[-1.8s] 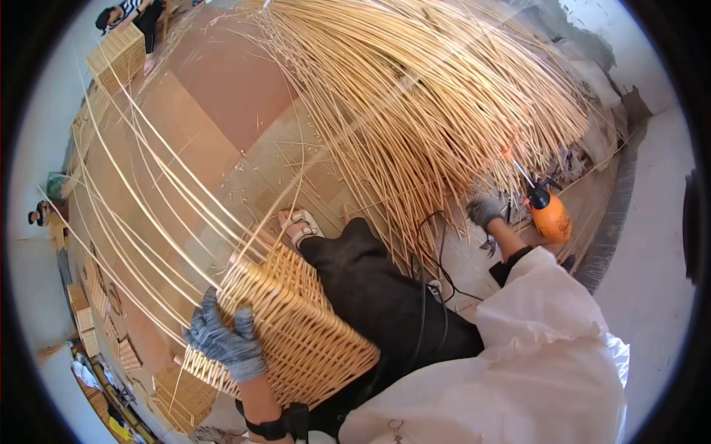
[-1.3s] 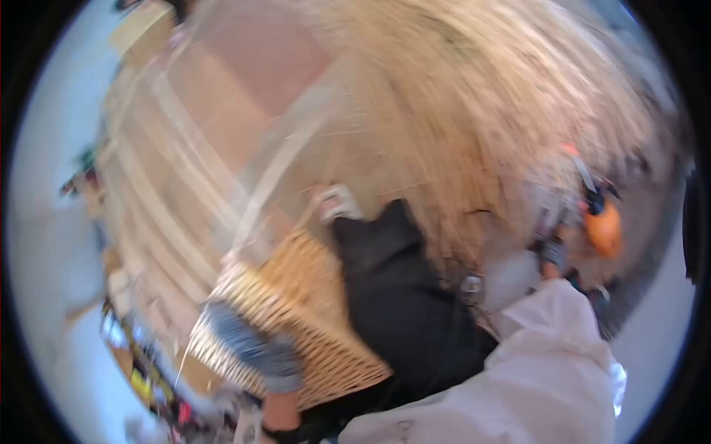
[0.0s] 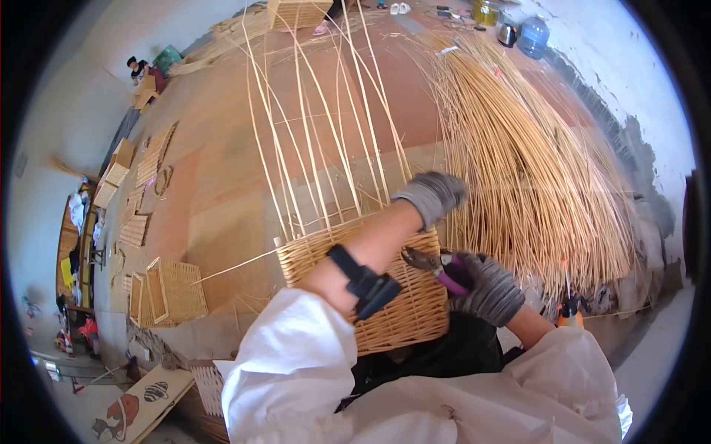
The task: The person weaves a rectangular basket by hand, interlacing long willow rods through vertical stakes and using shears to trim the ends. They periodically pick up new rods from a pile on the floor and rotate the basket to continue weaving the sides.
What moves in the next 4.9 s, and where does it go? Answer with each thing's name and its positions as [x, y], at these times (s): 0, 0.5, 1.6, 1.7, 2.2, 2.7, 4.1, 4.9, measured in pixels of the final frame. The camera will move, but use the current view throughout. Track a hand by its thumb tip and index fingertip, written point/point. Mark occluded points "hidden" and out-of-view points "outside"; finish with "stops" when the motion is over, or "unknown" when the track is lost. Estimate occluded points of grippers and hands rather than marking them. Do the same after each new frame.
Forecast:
rectangular wicker basket: [369, 283] [371, 277] [369, 282] [368, 284] [370, 283] [367, 278] [362, 284] [352, 297]
purple-handled shears: [438, 268] [422, 229] [405, 191] [397, 184] [429, 191] [517, 247] [488, 288] hidden
thin willow rod end: [492, 151] [365, 88] hidden hidden hidden hidden hidden hidden
left hand: [451, 200]/[452, 191] [371, 165]/[377, 164] [370, 211]/[361, 204] [369, 208]/[360, 202] [354, 207]/[349, 206] [179, 317]/[178, 309] [373, 206]/[358, 206] [393, 254]/[389, 266]
right hand: [449, 302]/[462, 253] [443, 256]/[452, 219] [417, 166]/[398, 157] [400, 156]/[388, 156] [434, 179]/[446, 166] [519, 263]/[522, 254] [480, 294]/[487, 276] [440, 231]/[434, 222]

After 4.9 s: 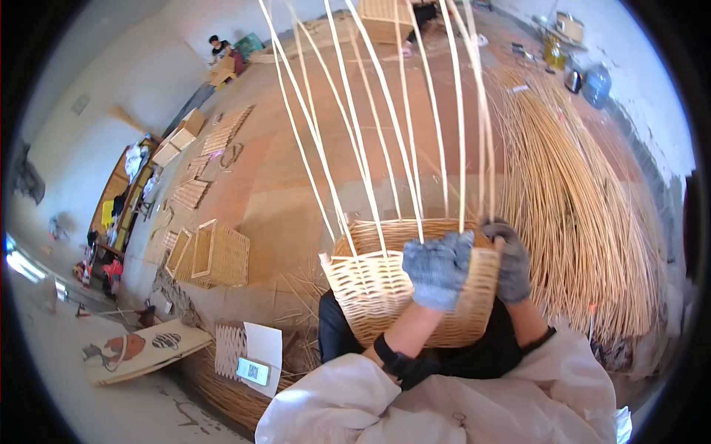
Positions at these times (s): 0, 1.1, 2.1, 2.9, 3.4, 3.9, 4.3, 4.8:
rectangular wicker basket: [405, 283] [401, 299] [422, 289] [424, 288] [421, 287] [416, 286] stops
long willow weaving rod: hidden [560, 274] [446, 119] [468, 168] [510, 198] [527, 190] [539, 185] [533, 196]
left hand: [460, 233]/[453, 245] [458, 284]/[434, 250] [378, 261]/[351, 230] [363, 244]/[364, 236] [355, 245]/[348, 235] [410, 231]/[393, 198] [434, 234]/[413, 210] [482, 242]/[460, 222]
right hand: [495, 231]/[490, 224] [470, 276]/[465, 263] [436, 274]/[453, 247] [390, 216]/[383, 214] [448, 214]/[446, 211] [450, 207]/[448, 205] [487, 200]/[482, 189] [502, 219]/[495, 218]

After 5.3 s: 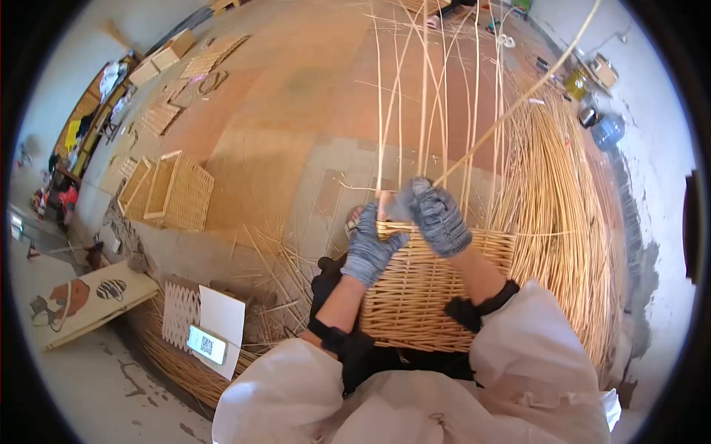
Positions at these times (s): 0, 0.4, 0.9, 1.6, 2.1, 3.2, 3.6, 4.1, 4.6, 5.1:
rectangular wicker basket: [433, 286] [408, 288] [416, 270] [423, 278] [430, 277] [474, 293] [432, 314] [424, 313] [431, 313] [425, 324]
long willow weaving rod: [539, 234] [539, 234] [539, 234] [539, 234] [539, 234] [539, 234] [539, 234] [557, 240] [576, 232] [592, 251]
long willow weaving rod: [511, 111] [239, 184] [362, 106] [521, 154] hidden [196, 297] [196, 297] [196, 297] [196, 297] [552, 182]
left hand: [394, 226]/[380, 203] [357, 222]/[358, 222] [370, 207]/[366, 210] [376, 218]/[367, 196] [455, 251]/[446, 209] [457, 255]/[443, 225] [410, 261]/[403, 240] [396, 248]/[387, 240] [410, 256]/[394, 246] [397, 259]/[397, 242]
right hand: [411, 198]/[407, 194] [258, 192]/[265, 202] [361, 144]/[368, 146] [457, 202]/[451, 201] [492, 210]/[489, 198] [497, 282]/[495, 263] [462, 308]/[480, 289] [492, 244]/[489, 238] [530, 239]/[522, 222] [447, 250]/[441, 233]

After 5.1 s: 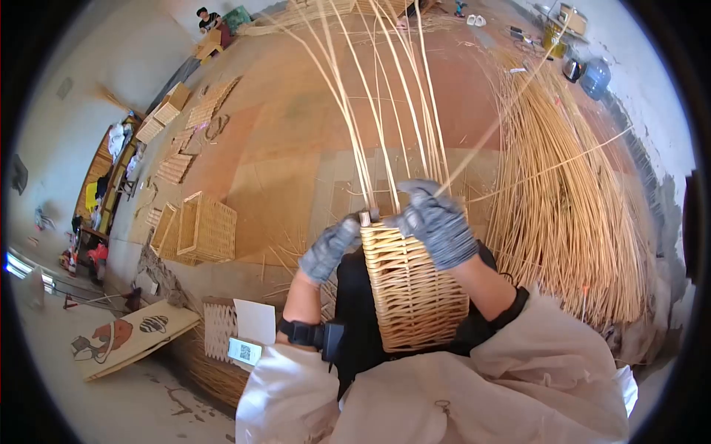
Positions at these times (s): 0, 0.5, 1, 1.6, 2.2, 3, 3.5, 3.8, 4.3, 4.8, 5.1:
rectangular wicker basket: [413, 283] [424, 272] [418, 266] [434, 234] [425, 253] [418, 244] [415, 247] [417, 241] [417, 242] [417, 243] [427, 232]
long willow weaving rod: [494, 128] [469, 195] [494, 122] [332, 97] stops
left hand: [372, 228]/[375, 217] [385, 197]/[375, 190] [467, 221]/[444, 188] [366, 188]/[348, 167] [360, 215]/[343, 201] [383, 205]/[358, 193] [429, 218]/[403, 178] [458, 199]/[438, 172] [485, 201]/[461, 177] [464, 192]/[442, 178] [455, 174]/[445, 166]
right hand: [398, 206]/[393, 195] [470, 176]/[463, 164] [456, 182]/[453, 172] [494, 194]/[498, 180] [321, 221]/[328, 202] [405, 153]/[404, 141] [435, 151]/[429, 143] [499, 144]/[493, 138] [516, 161]/[506, 158] [489, 174]/[482, 156] [502, 154]/[497, 145]

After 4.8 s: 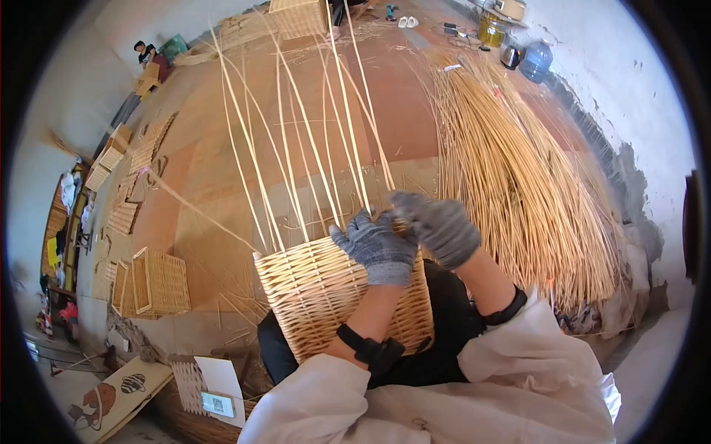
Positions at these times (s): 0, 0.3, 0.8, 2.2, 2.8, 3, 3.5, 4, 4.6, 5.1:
rectangular wicker basket: [344, 294] [349, 286] [348, 290] [341, 291] [344, 296] [340, 297] [344, 292] [393, 281] [369, 272] [368, 288]
purple-handled shears: hidden hidden hidden hidden hidden hidden hidden [482, 304] [476, 312] [532, 281]
long willow weaving rod: [200, 211] [200, 211] [200, 211] [170, 276] [247, 184] [281, 227] [337, 176] [387, 189] [431, 202] [470, 197]
left hand: [389, 230]/[361, 219] [372, 217]/[362, 208] [372, 188]/[364, 171] [276, 263]/[262, 248] [289, 248]/[271, 255] [286, 245]/[266, 254] [376, 249]/[350, 213] [384, 233]/[355, 215] [355, 194]/[346, 198] [418, 214]/[417, 204]
right hand: [407, 217]/[397, 195] [425, 185]/[419, 172] [386, 213]/[384, 203] [227, 277]/[227, 272] [290, 204]/[295, 187] [327, 195]/[325, 180] [351, 160]/[343, 141] [521, 286]/[519, 283] [468, 325]/[475, 326] [518, 297]/[516, 295]

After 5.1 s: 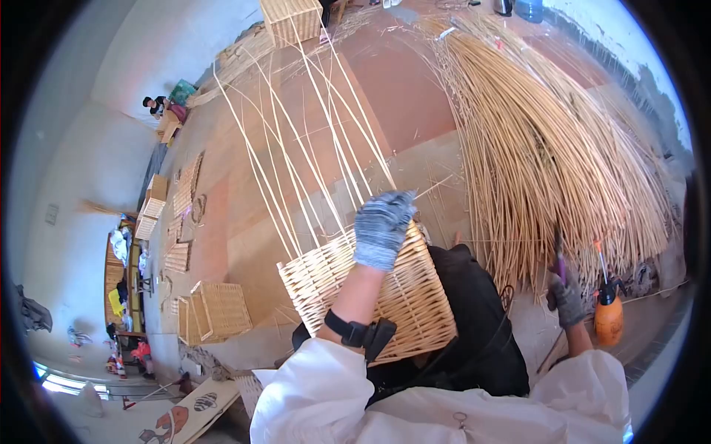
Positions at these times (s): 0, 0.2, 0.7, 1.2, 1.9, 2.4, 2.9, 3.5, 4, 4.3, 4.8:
rectangular wicker basket: [369, 294] [362, 288] [352, 290] [363, 289] [339, 375] [343, 342] [350, 341] [347, 326] [352, 320] [356, 315] [346, 324]
purple-handled shears: [560, 258] [482, 236] [381, 226] [494, 237] hidden hidden hidden hidden hidden hidden hidden
long willow weaving rod: [428, 191] [395, 194] [310, 205] hidden hidden hidden hidden hidden hidden hidden hidden
left hand: [410, 210]/[407, 199] [357, 211]/[358, 202] [329, 214]/[330, 207] [422, 232]/[391, 210] [267, 379]/[267, 353] [385, 321]/[331, 303] [276, 367]/[239, 323] [292, 326]/[271, 314] [299, 277]/[288, 261] [301, 316]/[290, 308] [347, 289]/[340, 287]
right hand: [551, 277]/[551, 273] [487, 264]/[502, 228] [419, 235]/[413, 205] [492, 251]/[503, 248] [388, 378]/[395, 321] [420, 318]/[417, 301] [438, 279]/[432, 255] [409, 301]/[420, 271] [359, 249]/[351, 213] [365, 256]/[361, 217] [352, 278]/[367, 271]

